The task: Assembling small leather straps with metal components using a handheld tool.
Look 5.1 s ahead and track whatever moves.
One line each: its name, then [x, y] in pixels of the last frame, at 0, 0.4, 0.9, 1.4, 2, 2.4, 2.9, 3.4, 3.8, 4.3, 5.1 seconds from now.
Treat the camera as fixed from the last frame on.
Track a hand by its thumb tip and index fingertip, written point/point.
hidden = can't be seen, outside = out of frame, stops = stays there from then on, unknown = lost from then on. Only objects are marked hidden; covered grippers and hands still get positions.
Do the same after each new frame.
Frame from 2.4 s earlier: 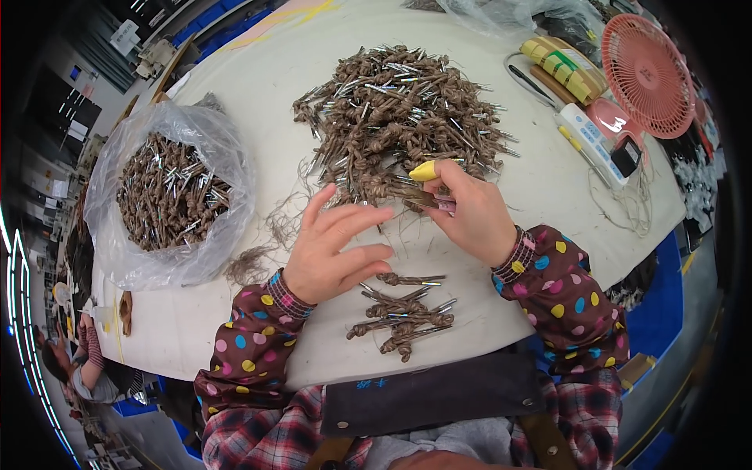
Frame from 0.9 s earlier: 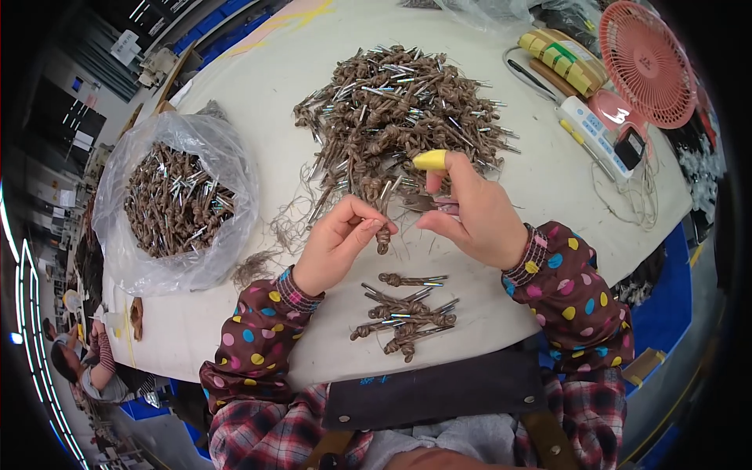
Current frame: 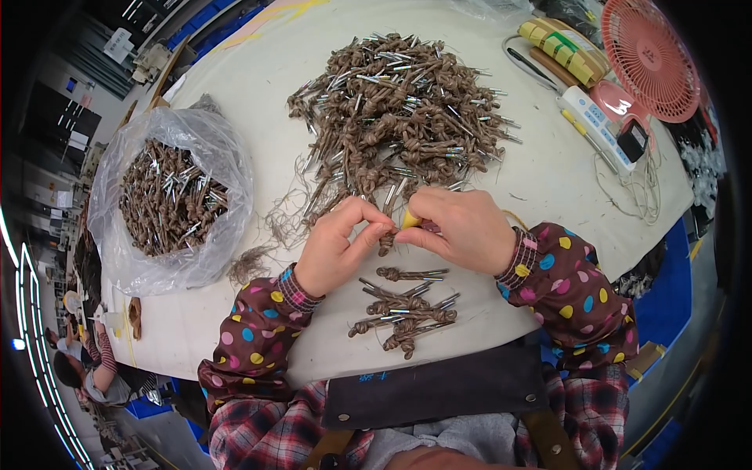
small metal thread snips: [411, 228] [429, 199] [414, 211] [412, 214] [449, 190] [410, 213] [412, 216] [421, 215] stops
knotted brown cord with metal tips: [385, 235] [387, 219] [387, 202] [383, 200] [398, 209] [396, 222] [394, 224] [392, 221] [393, 224] stops
left hand: [382, 227]/[383, 225] [383, 228]/[385, 202] [382, 228]/[352, 159] [384, 225]/[352, 162] [379, 223]/[372, 171] [381, 230]/[377, 176] [378, 229]/[380, 183] [375, 227]/[373, 218] [379, 230]/[375, 221] stops
right hand: [402, 237]/[422, 223] [403, 217]/[419, 196] [396, 225]/[400, 189] [394, 230]/[400, 191] [424, 201]/[443, 167] [417, 225]/[433, 210] [416, 226]/[434, 212] [415, 228]/[430, 211] stops

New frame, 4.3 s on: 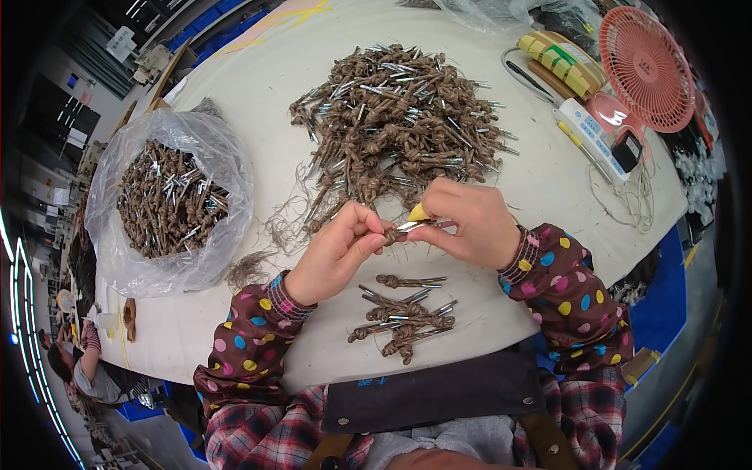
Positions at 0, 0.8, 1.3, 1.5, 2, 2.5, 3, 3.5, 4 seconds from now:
small metal thread snips: [421, 223] [421, 228] [421, 229] [421, 229] [422, 227] [437, 227] [417, 208] [417, 235] [464, 174]
knotted brown cord with metal tips: [394, 233] [394, 236] [394, 237] [394, 237] [394, 237] [398, 233] [390, 221] [394, 226] [396, 213]
left hand: [379, 236]/[375, 231] [380, 241]/[376, 234] [381, 242]/[376, 234] [381, 242]/[377, 234] [380, 242]/[375, 234] [379, 242]/[376, 234] [379, 235]/[365, 227] [379, 231]/[368, 223] [374, 229]/[364, 221]
right hand: [416, 235]/[430, 220] [417, 240]/[432, 222] [416, 240]/[431, 224] [416, 240]/[430, 225] [413, 241]/[429, 223] [427, 244]/[437, 220] [407, 230]/[409, 181] [408, 233]/[399, 198] [447, 169]/[450, 146]

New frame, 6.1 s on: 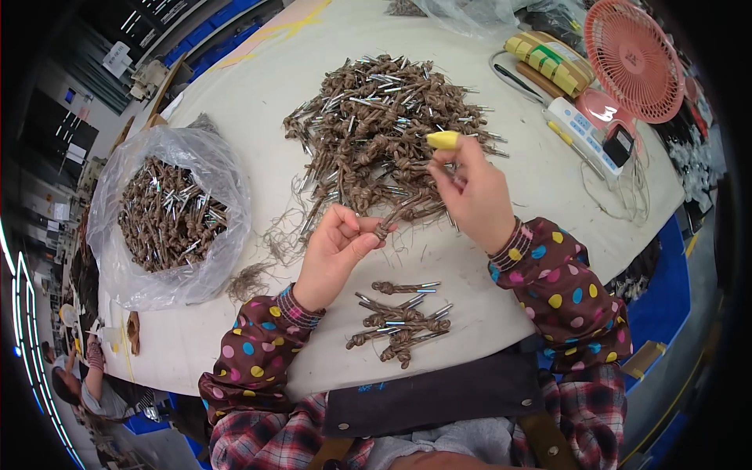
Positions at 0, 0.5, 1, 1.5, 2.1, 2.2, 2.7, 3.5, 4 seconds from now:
small metal thread snips: [451, 172] [424, 196] [415, 227] [414, 224] [417, 228] [416, 230] [424, 220] [411, 237] [405, 240]
knotted brown cord with metal tips: [388, 223] [393, 231] [396, 251] [398, 248] [403, 254] [403, 256] [400, 250] [375, 241] [380, 247]
left hand: [373, 236]/[354, 228] [388, 250]/[367, 235] [378, 241]/[395, 226] [390, 250]/[389, 241] [391, 250]/[400, 240] [394, 256]/[404, 250] [391, 258]/[394, 248] [367, 234]/[367, 230] [376, 239]/[375, 234]
right hand: [432, 187]/[430, 155] [401, 211]/[409, 180] [402, 239]/[394, 194] [402, 235]/[404, 193] [406, 242]/[397, 199] [405, 245]/[396, 203] [403, 238]/[393, 194] [396, 246]/[411, 233] [398, 248]/[414, 235]

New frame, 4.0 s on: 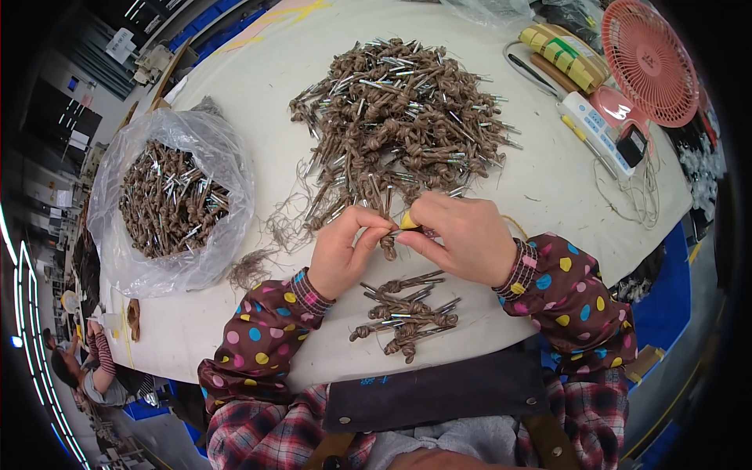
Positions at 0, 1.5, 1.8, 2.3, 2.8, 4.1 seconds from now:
small metal thread snips: [414, 230] [447, 184] [423, 217] [419, 220] [413, 222] [421, 219]
knotted brown cord with metal tips: [387, 236] [378, 213] [382, 217] [387, 221] [390, 225] [403, 280]
left hand: [382, 228]/[382, 222] [387, 229]/[393, 210] [386, 232]/[381, 211] [391, 234]/[384, 217] [392, 239]/[383, 218] [368, 245]/[363, 218]
right hand: [405, 238]/[423, 225] [420, 189]/[430, 179] [409, 225]/[428, 214] [411, 229]/[430, 220] [413, 232]/[431, 222] [409, 230]/[415, 208]

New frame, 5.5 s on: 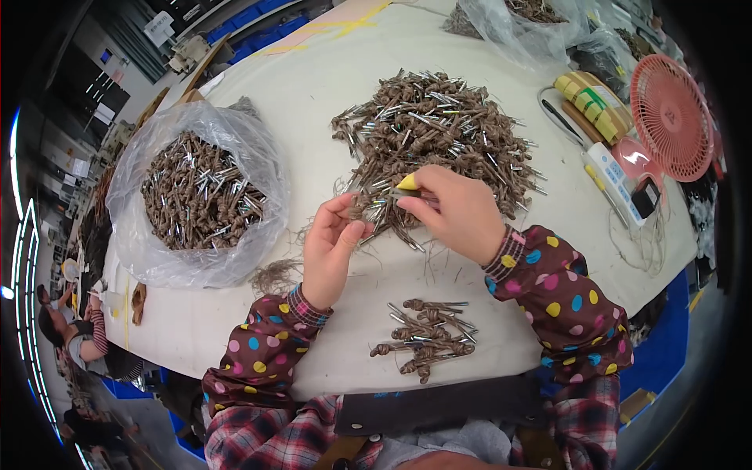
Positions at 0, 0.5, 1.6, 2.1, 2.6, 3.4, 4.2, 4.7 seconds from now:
small metal thread snips: [414, 195] [446, 226] [465, 226] [488, 201] [464, 229] [456, 229] [436, 238] [463, 229]
knotted brown cord with metal tips: [374, 211] [415, 217] [423, 234] [410, 222] [402, 223] [425, 236] [424, 242] [427, 243]
left hand: [361, 223]/[354, 197] [405, 216]/[411, 198] [405, 228]/[411, 226] [392, 216]/[393, 210] [389, 216]/[396, 203] [403, 230]/[403, 224] [415, 241]/[412, 235] [404, 235]/[403, 229]
right hand: [405, 211]/[411, 191] [426, 236]/[431, 206] [436, 235]/[438, 214] [471, 209]/[477, 178] [438, 237]/[441, 206] [432, 236]/[437, 206] [439, 250]/[459, 243] [439, 244]/[455, 224]

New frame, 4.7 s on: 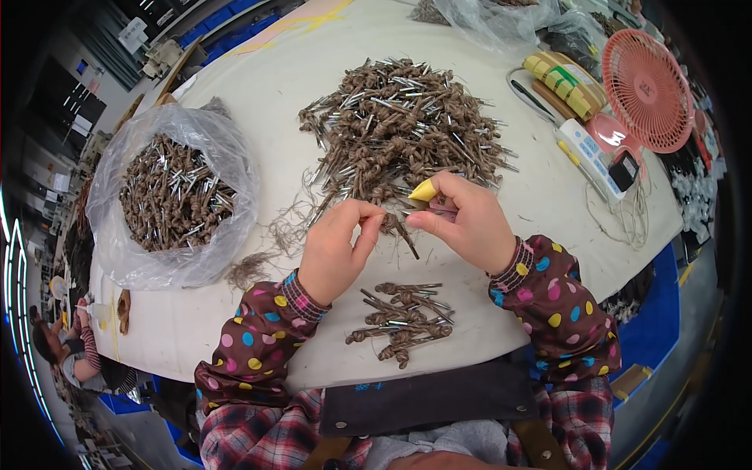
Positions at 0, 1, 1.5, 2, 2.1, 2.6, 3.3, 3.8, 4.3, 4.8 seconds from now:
small metal thread snips: [432, 209] [422, 214] [428, 195] [422, 202] [419, 207] [428, 207] [411, 230] [434, 211] [436, 205] [421, 228]
knotted brown cord with metal tips: [397, 226] [396, 208] [407, 206] [401, 212] [398, 214] [397, 231] [406, 250] [399, 251] [390, 222] [390, 232]
left hand: [372, 219]/[371, 213] [379, 212]/[379, 209] [374, 212]/[375, 184] [365, 209]/[375, 202] [366, 207]/[371, 201] [373, 217]/[374, 208] [386, 231]/[391, 226] [378, 239]/[388, 219] [382, 234]/[384, 215] [389, 243]/[393, 224]
right hand: [409, 226]/[425, 204] [403, 220]/[416, 204] [410, 211]/[414, 211] [405, 221]/[408, 227] [404, 222]/[406, 227] [404, 222]/[417, 217] [407, 239]/[425, 224] [416, 216]/[435, 206] [416, 220]/[422, 197] [411, 238]/[423, 219]

